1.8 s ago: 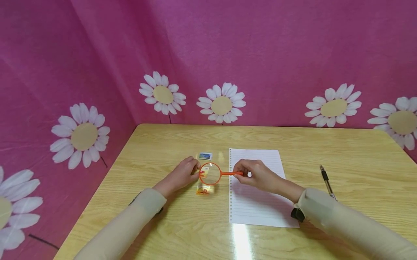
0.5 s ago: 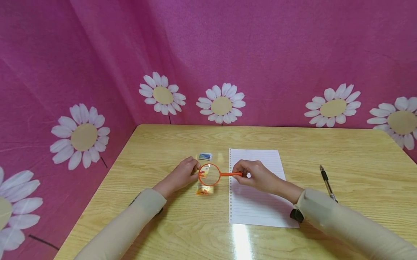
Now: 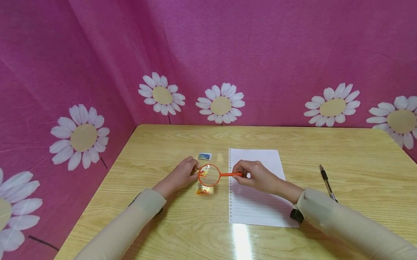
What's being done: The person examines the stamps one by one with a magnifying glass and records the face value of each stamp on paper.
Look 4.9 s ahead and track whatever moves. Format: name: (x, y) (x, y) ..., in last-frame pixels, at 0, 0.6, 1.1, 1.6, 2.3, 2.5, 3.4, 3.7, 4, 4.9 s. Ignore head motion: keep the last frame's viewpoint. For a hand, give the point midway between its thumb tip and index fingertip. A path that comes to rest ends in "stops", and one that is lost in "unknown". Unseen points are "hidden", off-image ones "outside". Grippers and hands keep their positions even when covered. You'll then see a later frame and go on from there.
orange magnifying glass: (218, 175) (220, 175) (223, 175) (228, 174) (237, 175) (239, 174) (252, 173) (257, 173) (262, 172) (272, 174)
right hand: (236, 175) (237, 175) (241, 175) (246, 175) (254, 176) (256, 176) (269, 175) (274, 175) (278, 175) (289, 176)

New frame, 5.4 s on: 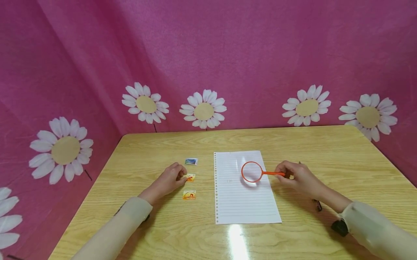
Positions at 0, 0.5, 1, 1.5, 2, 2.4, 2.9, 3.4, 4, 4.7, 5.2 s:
orange magnifying glass: (261, 173) (268, 173) (276, 172) (285, 172) (291, 168) (293, 167) (293, 170) (290, 175) (285, 176) stops
left hand: (190, 175) (190, 176) (190, 175) (190, 175) (190, 175) (190, 175) (190, 175) (191, 176) (202, 186) (218, 204) (223, 211)
right hand: (276, 174) (283, 174) (292, 175) (299, 175) (303, 171) (304, 171) (304, 177) (297, 184) (289, 189) (290, 185) (298, 174)

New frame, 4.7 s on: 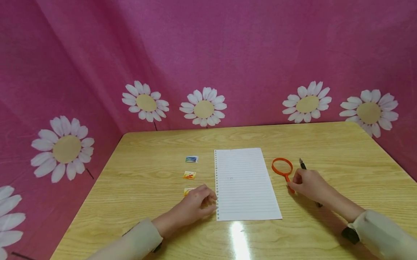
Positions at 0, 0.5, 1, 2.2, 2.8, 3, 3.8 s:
black and clear ballpoint pen: (309, 182) (309, 182) (310, 182) (311, 182) (312, 182) (313, 183) (300, 178)
left hand: (218, 201) (223, 208) (223, 211) stops
right hand: (291, 182) (298, 171) (302, 168) (302, 167) (300, 161) (300, 164) (308, 165)

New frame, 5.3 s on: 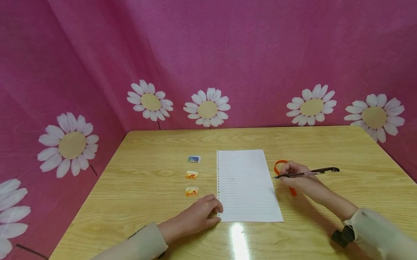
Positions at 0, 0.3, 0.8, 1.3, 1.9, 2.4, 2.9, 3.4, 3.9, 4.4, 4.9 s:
black and clear ballpoint pen: (306, 173) (294, 174) (282, 172) (271, 169) stops
right hand: (279, 175) (271, 176) (262, 175) (253, 174) stops

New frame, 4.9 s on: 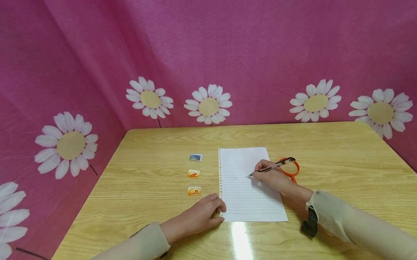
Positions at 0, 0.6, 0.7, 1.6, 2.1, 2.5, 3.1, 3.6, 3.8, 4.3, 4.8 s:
black and clear ballpoint pen: (272, 167) (271, 168) (272, 168) (272, 168) (272, 167) (272, 168) (274, 168) (274, 168) (274, 169) (277, 169) (282, 169)

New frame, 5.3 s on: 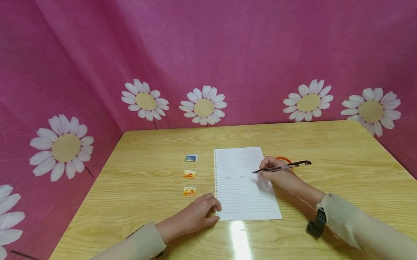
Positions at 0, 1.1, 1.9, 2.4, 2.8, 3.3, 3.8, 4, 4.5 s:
black and clear ballpoint pen: (281, 168) (299, 165) (315, 165) (324, 165) (330, 165) (334, 164) (333, 163) (333, 163) (331, 169)
right hand: (260, 169) (274, 166) (288, 166) (295, 165) (301, 164) (305, 162) (304, 157) (303, 158) (307, 158)

